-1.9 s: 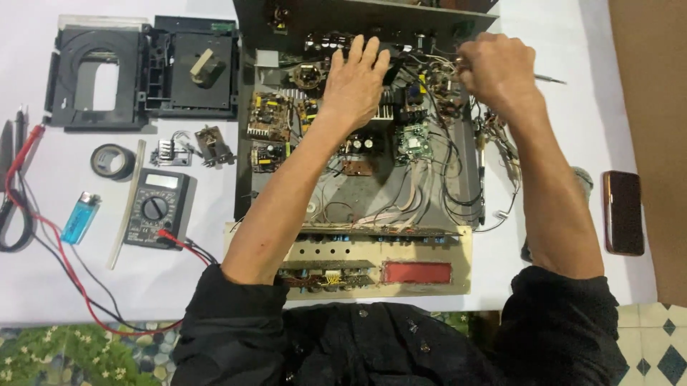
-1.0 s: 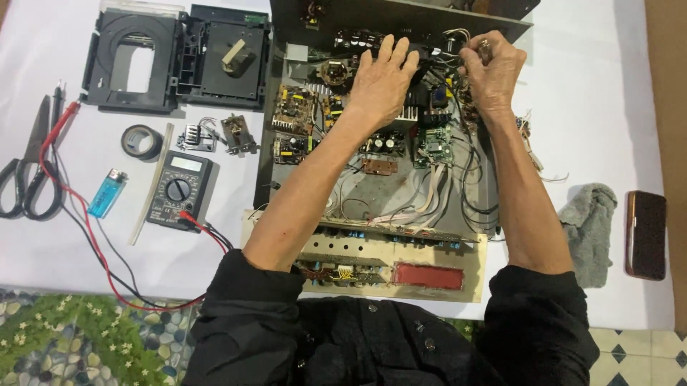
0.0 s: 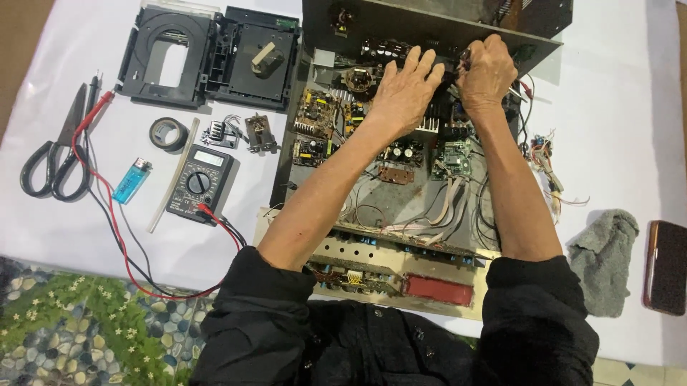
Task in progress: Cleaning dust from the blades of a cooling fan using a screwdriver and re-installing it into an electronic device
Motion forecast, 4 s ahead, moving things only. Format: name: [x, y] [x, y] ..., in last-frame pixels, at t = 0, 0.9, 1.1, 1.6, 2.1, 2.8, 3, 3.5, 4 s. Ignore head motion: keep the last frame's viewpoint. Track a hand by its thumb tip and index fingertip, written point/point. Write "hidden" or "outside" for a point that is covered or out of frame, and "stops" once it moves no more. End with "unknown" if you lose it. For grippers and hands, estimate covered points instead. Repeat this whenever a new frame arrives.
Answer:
metal screwdriver with brass-colored end: [466, 58] [526, 60] [539, 104] [510, 62] [484, 57] [485, 66] [483, 70] [486, 74] [482, 66]
left hand: [404, 93]/[439, 64] [404, 95]/[442, 62] [407, 98]/[443, 61] [427, 94]/[452, 59] [414, 95]/[451, 62] stops
right hand: [478, 70]/[479, 61] [508, 57]/[504, 61] [517, 98]/[513, 103] [502, 65]/[501, 48] [491, 58]/[481, 53] [494, 77]/[493, 63] [492, 82]/[491, 66] [496, 80]/[489, 73] [485, 70]/[481, 63]

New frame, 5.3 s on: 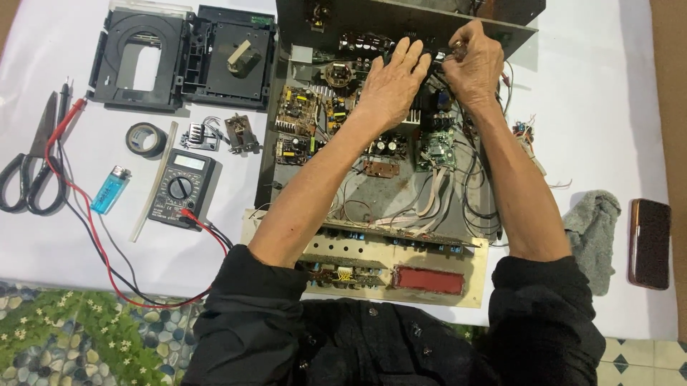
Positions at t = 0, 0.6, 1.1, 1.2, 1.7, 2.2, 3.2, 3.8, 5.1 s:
metal screwdriver with brass-colored end: [457, 50] [439, 52] [445, 49] [443, 46] [444, 53] [447, 57] [549, 190] [555, 225] [492, 183]
left hand: [388, 92]/[426, 54] [392, 89]/[425, 56] [391, 94]/[425, 54] [390, 95]/[425, 54] [388, 92]/[426, 54] [386, 90]/[427, 55] [399, 103]/[425, 85] [425, 288]/[456, 276] [31, 217]/[6, 200]
right hand: [458, 57]/[458, 44] [452, 62]/[448, 46] [451, 57]/[453, 46] [453, 57]/[453, 44] [455, 61]/[449, 52] [446, 57]/[449, 54] [543, 170]/[535, 169] [558, 219]/[560, 216] [506, 214]/[503, 206]

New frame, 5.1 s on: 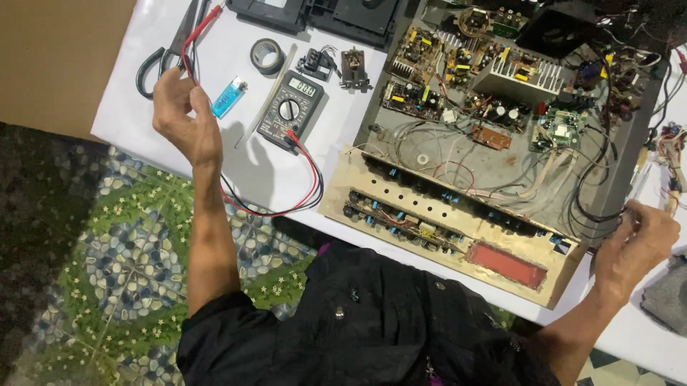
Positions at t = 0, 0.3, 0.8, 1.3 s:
blue lighter: [229, 98] [229, 98] [214, 105] hidden
left hand: [192, 90]/[178, 69] [221, 92]/[225, 84] [262, 92]/[267, 95] [258, 94]/[252, 102]

